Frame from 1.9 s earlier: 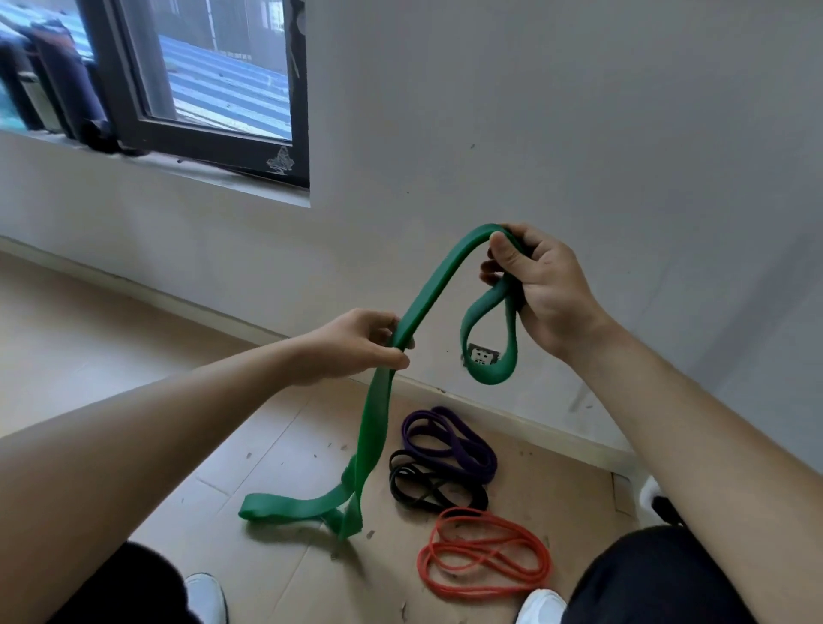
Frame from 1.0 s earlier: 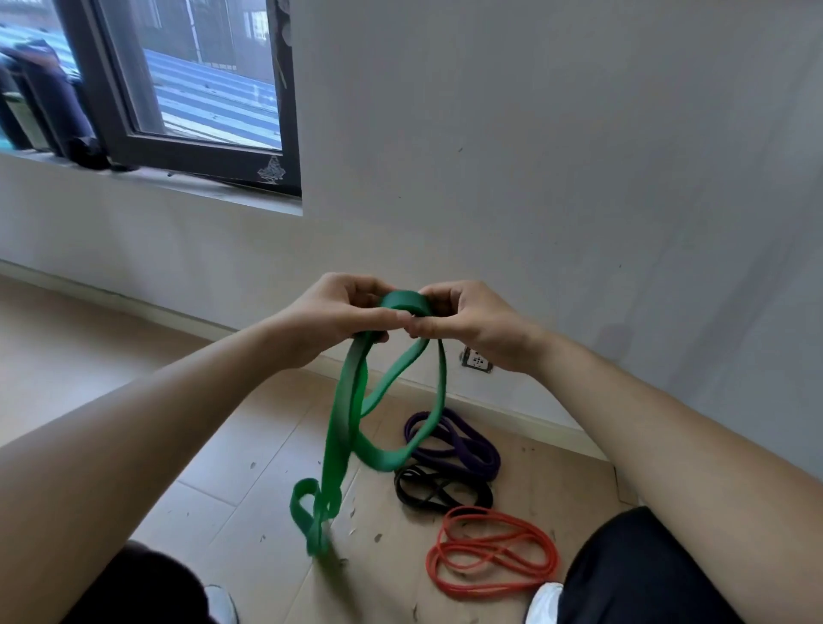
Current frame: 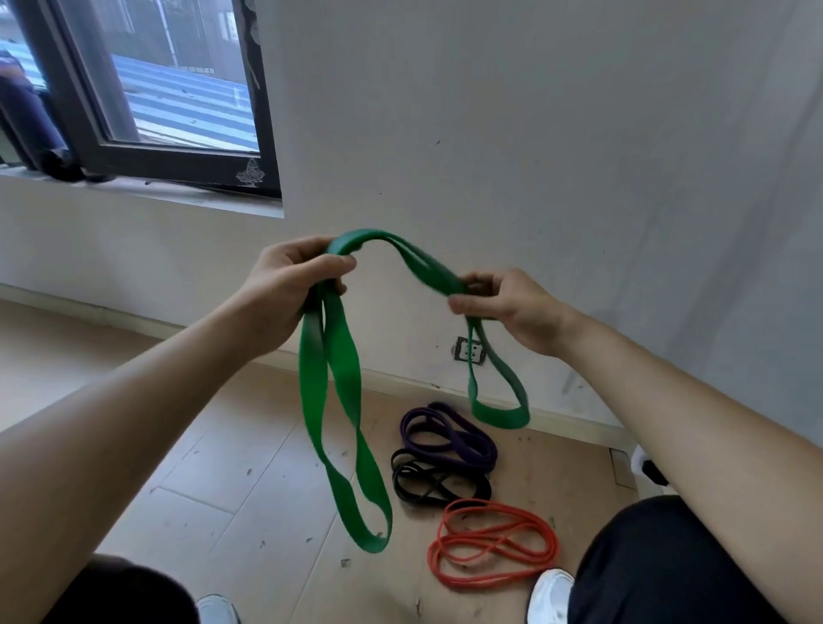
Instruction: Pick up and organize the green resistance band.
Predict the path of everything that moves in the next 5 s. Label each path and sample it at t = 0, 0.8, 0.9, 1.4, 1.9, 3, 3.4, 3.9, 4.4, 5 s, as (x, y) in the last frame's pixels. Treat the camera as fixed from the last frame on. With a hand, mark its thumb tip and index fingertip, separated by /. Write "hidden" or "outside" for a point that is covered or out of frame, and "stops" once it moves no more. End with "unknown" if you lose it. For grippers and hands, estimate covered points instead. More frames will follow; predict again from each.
green resistance band: (373, 322) (361, 387) (366, 380) (431, 360) (397, 358) (404, 382) (423, 381) (380, 401) (399, 400) (448, 360)
left hand: (355, 267)/(360, 254) (386, 336)/(385, 321) (388, 339)/(385, 322) (436, 354)/(420, 343) (396, 300)/(384, 290) (411, 350)/(404, 315) (434, 353)/(438, 331) (416, 323)/(410, 306) (419, 314)/(409, 296) (396, 390)/(403, 385)
right hand: (449, 305)/(445, 297) (391, 321)/(391, 311) (391, 313)/(388, 301) (454, 236)/(450, 238) (450, 335)/(445, 331) (427, 320)/(418, 302) (443, 290)/(429, 275) (449, 379)/(438, 360) (410, 320)/(419, 314) (466, 237)/(467, 240)

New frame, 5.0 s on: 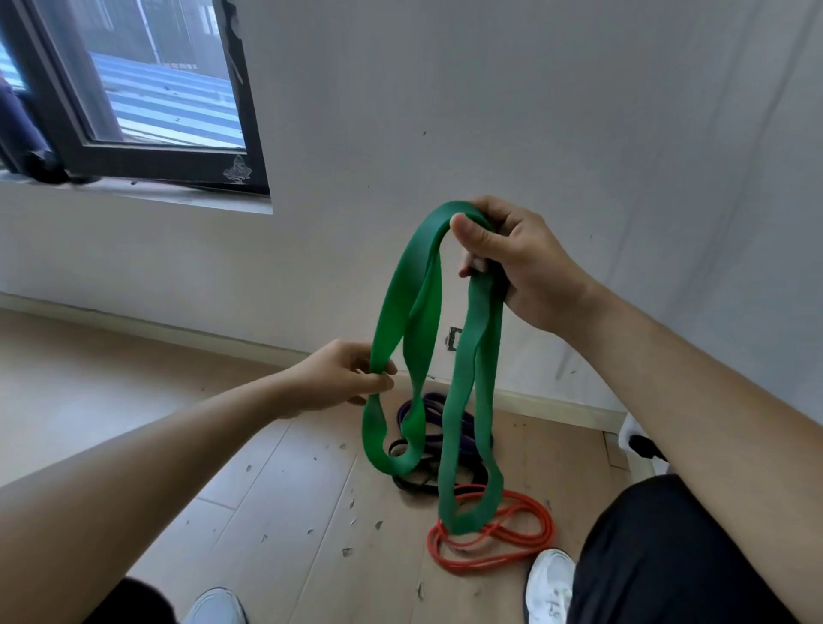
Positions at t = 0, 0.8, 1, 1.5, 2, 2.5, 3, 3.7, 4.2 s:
green resistance band: (437, 347) (442, 296) (447, 306) (440, 293) (452, 311) (454, 343) (375, 371) (343, 350) (351, 356)
left hand: (388, 380)/(395, 375) (334, 355)/(345, 355) (327, 364)/(339, 357) (296, 270)/(299, 307) (304, 377)/(317, 365) (390, 317)/(397, 283) (395, 256)/(398, 262) (333, 229)/(340, 242) (317, 318)/(329, 311)
right hand: (449, 226)/(451, 229) (511, 178)/(516, 192) (509, 179)/(511, 191) (533, 177)/(537, 196) (523, 177)/(522, 193) (437, 217)/(442, 223) (393, 276)/(391, 273) (375, 323)/(379, 303) (370, 288)/(371, 283)

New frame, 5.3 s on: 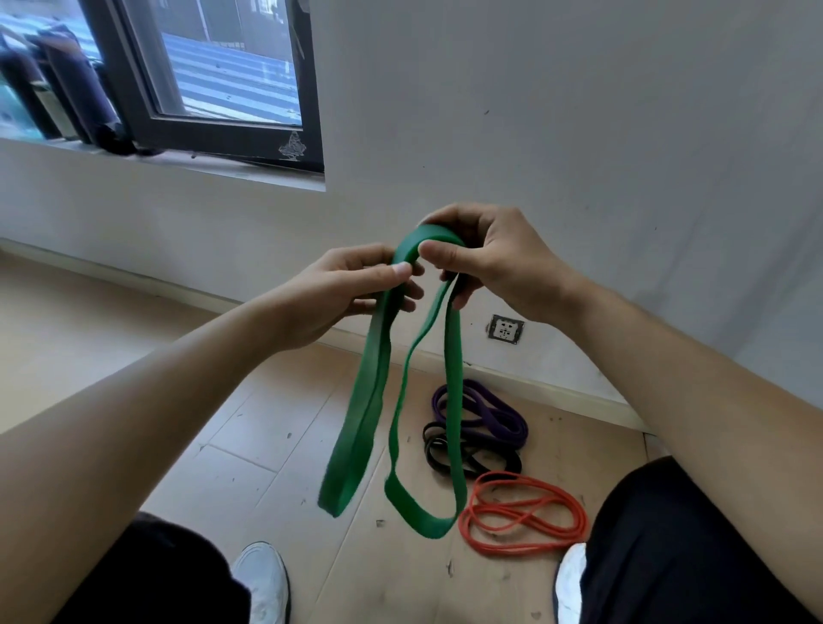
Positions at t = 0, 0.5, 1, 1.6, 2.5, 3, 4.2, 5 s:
green resistance band: (405, 367) (464, 365) (485, 345) (434, 291) (415, 327) (422, 334) (418, 334) (432, 343)
left hand: (404, 272)/(419, 271) (484, 324)/(481, 286) (505, 387)/(487, 378) (426, 310)/(422, 291) (425, 329)/(420, 294) (438, 317)/(445, 305) (436, 316)/(429, 285) (439, 302)/(449, 285)
right hand: (424, 251)/(420, 237) (450, 244)/(447, 221) (557, 144)/(548, 142) (565, 256)/(557, 253) (437, 307)/(433, 281) (447, 296)/(443, 274) (451, 308)/(447, 298) (459, 311)/(454, 291)

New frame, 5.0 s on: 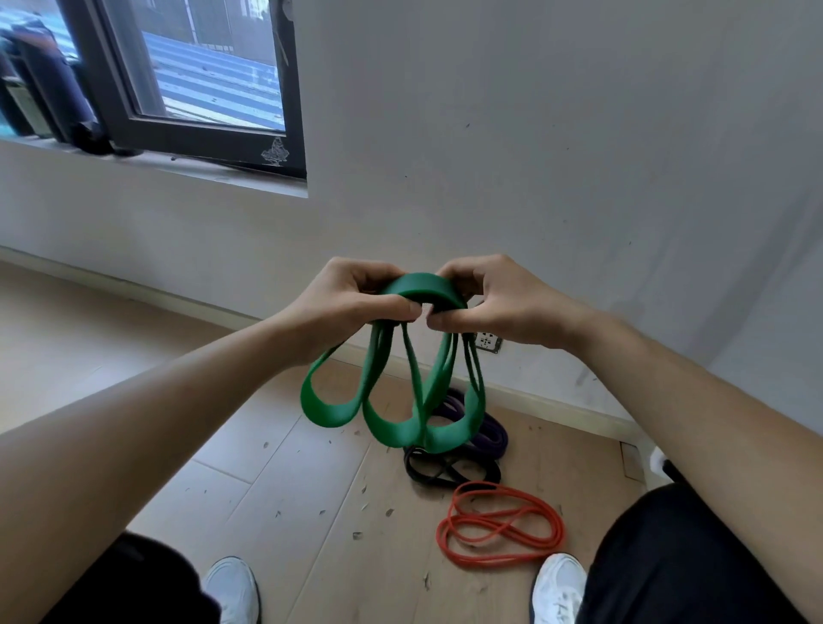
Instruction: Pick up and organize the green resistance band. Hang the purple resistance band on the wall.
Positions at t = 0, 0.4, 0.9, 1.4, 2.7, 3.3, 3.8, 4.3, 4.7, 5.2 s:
green resistance band: (405, 354) (414, 373) (483, 399) (468, 416) (413, 571) (435, 597) (427, 606) (421, 589) stops
purple resistance band: (481, 432) (481, 432) (481, 432) (481, 432) (481, 432) (481, 432) (481, 432) (481, 432) (481, 432) (443, 366)
left hand: (413, 313)/(423, 296) (410, 344)/(421, 314) (489, 418)/(454, 323) (503, 442)/(445, 350) (401, 582)/(414, 546) (394, 621)/(402, 547) outside/(386, 567) (386, 500)/(391, 498) (430, 450)/(433, 440) (420, 467)/(423, 447)
right hand: (433, 322)/(428, 301) (435, 328)/(416, 294) (463, 332)/(452, 316) (486, 346)/(472, 325) (466, 572)/(451, 560) (490, 623)/(482, 606) (480, 614)/(477, 599) (486, 519)/(484, 513) (499, 443)/(505, 447) (495, 429)/(494, 427)

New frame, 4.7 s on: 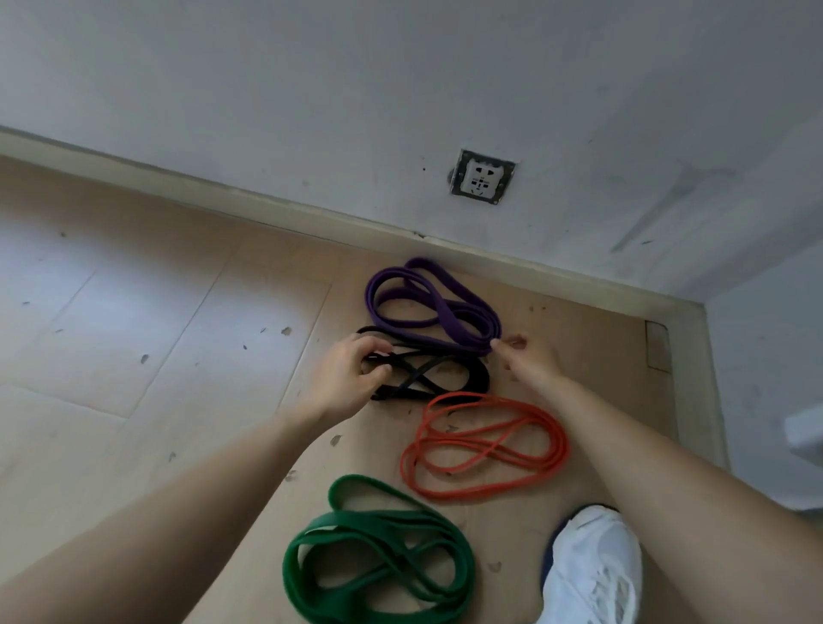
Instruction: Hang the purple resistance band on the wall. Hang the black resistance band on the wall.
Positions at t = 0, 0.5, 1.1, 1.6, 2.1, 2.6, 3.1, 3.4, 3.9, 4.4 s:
purple resistance band: (433, 306) (429, 302) (380, 216) outside hidden hidden hidden hidden hidden hidden
left hand: (387, 365)/(392, 347) (375, 382)/(379, 353) (327, 256)/(329, 217) outside unknown
right hand: (490, 340)/(497, 344) (484, 317)/(483, 314) (412, 189)/(416, 154) outside unknown

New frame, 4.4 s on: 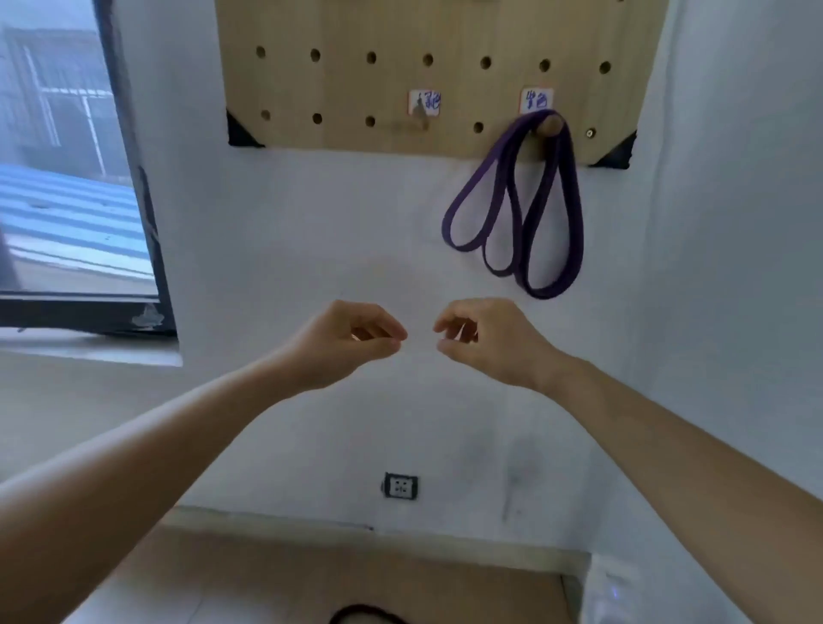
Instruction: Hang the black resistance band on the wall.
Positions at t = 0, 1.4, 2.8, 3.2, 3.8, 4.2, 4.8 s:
black resistance band: (366, 614) outside (315, 449) (367, 289) (426, 116) (502, 39) (503, 53)
left hand: (394, 349)/(401, 345) outside (325, 399)/(326, 394) (340, 248)/(341, 237) (407, 23)/(413, 54) outside outside
right hand: (440, 343)/(438, 336) outside (359, 442)/(358, 423) (398, 245)/(393, 242) (476, 26)/(477, 17) outside outside

